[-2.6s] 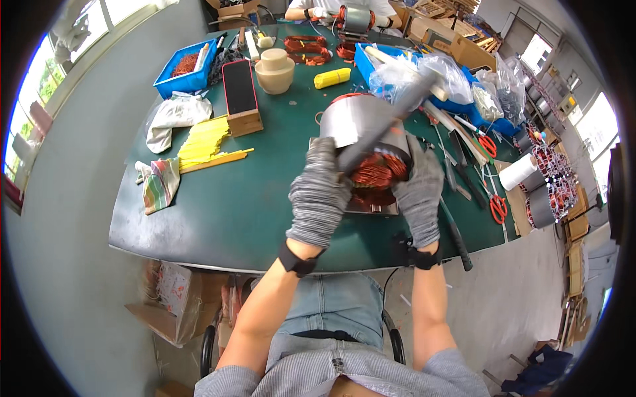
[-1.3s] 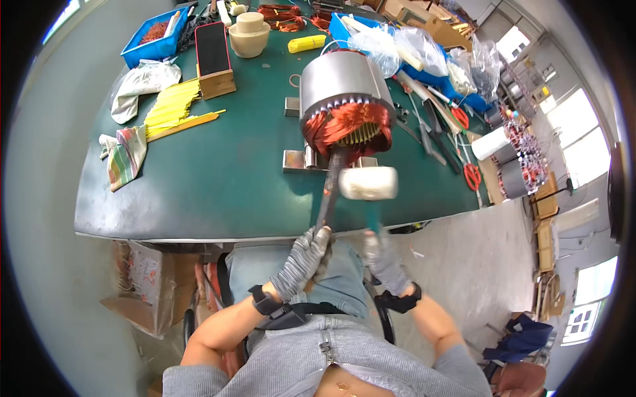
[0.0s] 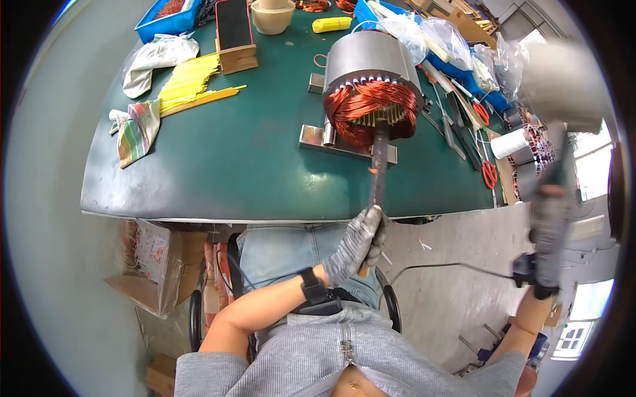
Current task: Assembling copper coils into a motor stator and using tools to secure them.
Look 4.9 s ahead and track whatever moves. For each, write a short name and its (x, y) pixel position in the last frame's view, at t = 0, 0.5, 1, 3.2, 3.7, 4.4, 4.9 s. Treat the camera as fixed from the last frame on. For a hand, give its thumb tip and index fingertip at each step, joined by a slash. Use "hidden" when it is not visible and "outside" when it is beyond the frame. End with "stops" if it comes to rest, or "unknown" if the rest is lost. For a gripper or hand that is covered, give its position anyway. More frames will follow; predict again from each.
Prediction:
white mallet with teal handle: (558, 124) (576, 199) (385, 179) (585, 238) (383, 180) (567, 245) (420, 180)
long flat metal file: (377, 187) (348, 187) (345, 195) (367, 187) (342, 185) (370, 193) (376, 198)
left hand: (379, 209)/(385, 228) (356, 212)/(355, 230) (335, 208)/(345, 232) (369, 211)/(366, 231) (343, 200)/(339, 223) (365, 214)/(371, 237) (368, 214)/(376, 238)
right hand: (534, 194)/(527, 189) (500, 203)/(498, 190) (408, 227)/(415, 219) (485, 222)/(489, 211) (412, 233)/(420, 221) (510, 233)/(497, 229) (438, 219)/(438, 208)

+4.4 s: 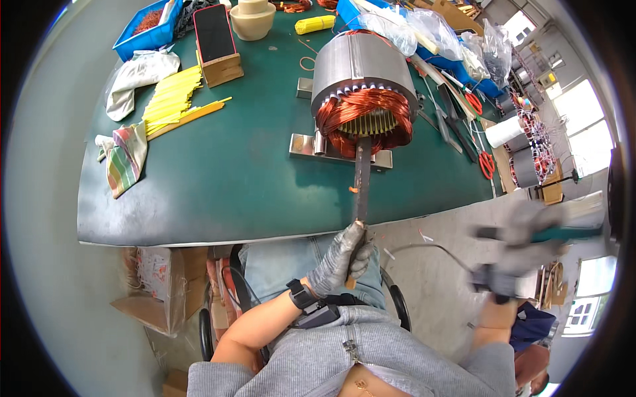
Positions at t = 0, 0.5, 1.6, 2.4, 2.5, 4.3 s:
motor stator with copper windings: (364, 93) (364, 93) (360, 85) (338, 75) stops
metal roller stand: (336, 152) (336, 152) (340, 144) (314, 136) stops
white mallet with teal handle: (566, 233) (410, 181) (433, 139) (433, 139) (433, 139) (416, 155)
long flat metal file: (361, 198) (367, 203) (272, 64) (250, 71) (249, 72) (350, 186)
left hand: (358, 220)/(367, 242) (361, 219)/(372, 242) (282, 93)/(281, 92) (266, 81)/(267, 85) (263, 79)/(263, 86) (352, 205)/(359, 219)
right hand: (508, 224)/(494, 220) (433, 217)/(432, 205) (376, 169)/(372, 163) (363, 155)/(373, 124) (363, 153)/(375, 118) (465, 189)/(466, 182)

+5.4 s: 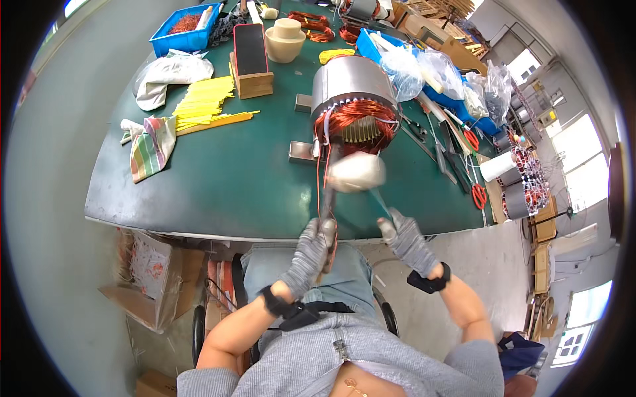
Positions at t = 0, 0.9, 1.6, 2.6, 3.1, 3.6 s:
motor stator with copper windings: (354, 104) (354, 104) (340, 93) (356, 107) stops
white mallet with teal handle: (368, 187) (392, 199) (425, 173) (415, 172) (507, 199) (394, 181)
long flat metal file: (328, 203) (346, 208) (406, 131) (272, 273) (376, 197) (360, 207)
left hand: (327, 222)/(329, 234) (341, 234)/(352, 250) (378, 139)/(378, 100) (286, 271)/(284, 249) (367, 212)/(381, 238) (362, 208)/(371, 236)
right hand: (410, 220)/(406, 210) (409, 230)/(413, 224) (359, 131)/(360, 120) (431, 197)/(436, 181) (497, 183)/(494, 176) (415, 211)/(420, 207)

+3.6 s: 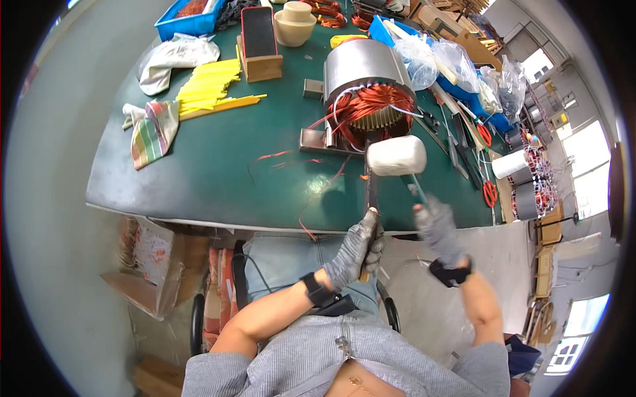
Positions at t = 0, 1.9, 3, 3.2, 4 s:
white mallet with teal handle: (407, 173) (466, 181) (430, 164) stops
long flat metal file: (372, 198) (383, 189) (406, 86) (401, 95) (390, 163)
left hand: (374, 200)/(381, 230) (378, 205)/(392, 230) (358, 121)/(349, 71) (352, 115)/(344, 73) (347, 192)/(350, 171)
right hand: (428, 206)/(433, 202) (482, 210)/(482, 216) (366, 133)/(398, 109) (366, 125)/(393, 101) (435, 193)/(447, 171)

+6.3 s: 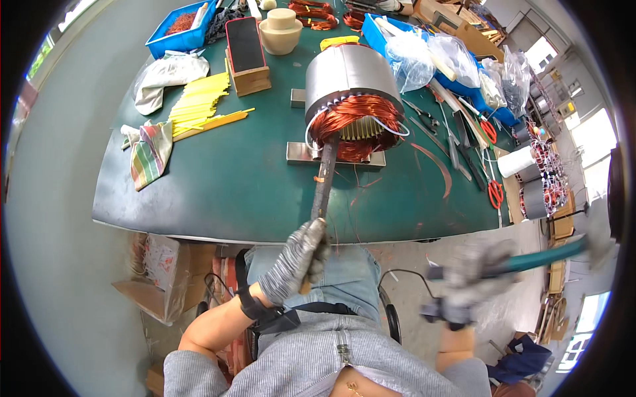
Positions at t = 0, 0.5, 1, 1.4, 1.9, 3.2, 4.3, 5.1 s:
metal roller stand: (334, 157) (334, 157) (334, 157) (334, 157) (334, 157) (300, 127) (395, 100) (395, 100)
white mallet with teal handle: (547, 256) (526, 219) (406, 195) (475, 237) (456, 153) (460, 149) stops
long flat metal file: (321, 200) (373, 198) (358, 212) (428, 266) (471, 167) (477, 160) (477, 160) (471, 164)
left hand: (325, 224)/(329, 247) (367, 217)/(381, 239) (355, 231)/(368, 252) (396, 317)/(401, 300) (203, 195)/(202, 186) (241, 201)/(239, 197) (208, 379)/(213, 374) (227, 376)/(229, 369)
right hand: (482, 266)/(459, 256) (475, 246)/(470, 231) (431, 243)/(429, 241) (415, 275)/(420, 263) (448, 193)/(454, 181) (363, 185)/(358, 178) (422, 264)/(420, 263) (456, 196)/(456, 191)

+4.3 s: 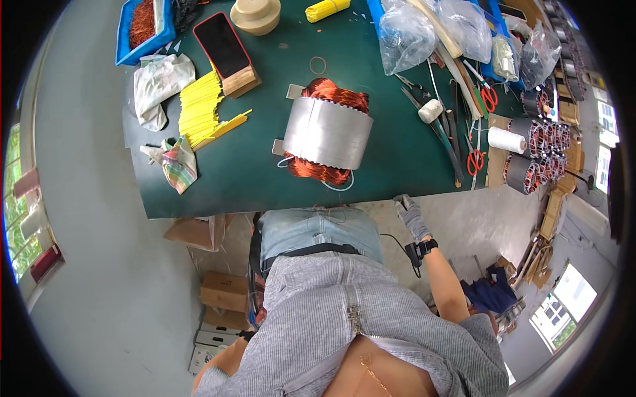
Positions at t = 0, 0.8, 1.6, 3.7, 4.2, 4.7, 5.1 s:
motor stator with copper windings: (328, 132) (328, 132) (328, 132) (306, 138) (314, 133) (314, 133) (324, 132)
metal roller stand: (286, 121) (286, 121) (286, 121) (332, 119) (361, 136) stops
thin metal lacing needle: hidden hidden hidden hidden (467, 119) (479, 129) (447, 126)
left hand: (254, 289)/(256, 285) (266, 285)/(266, 279) (296, 298)/(293, 292) (245, 118)/(259, 120) (235, 146)/(236, 142) (237, 198)/(232, 185) (330, 128)/(323, 106)
right hand: (396, 204)/(396, 202) (433, 159)/(434, 153) (428, 233)/(428, 226) (338, 156)/(350, 145) (459, 127)/(467, 123) (477, 142)/(473, 142) (436, 118)/(435, 119)

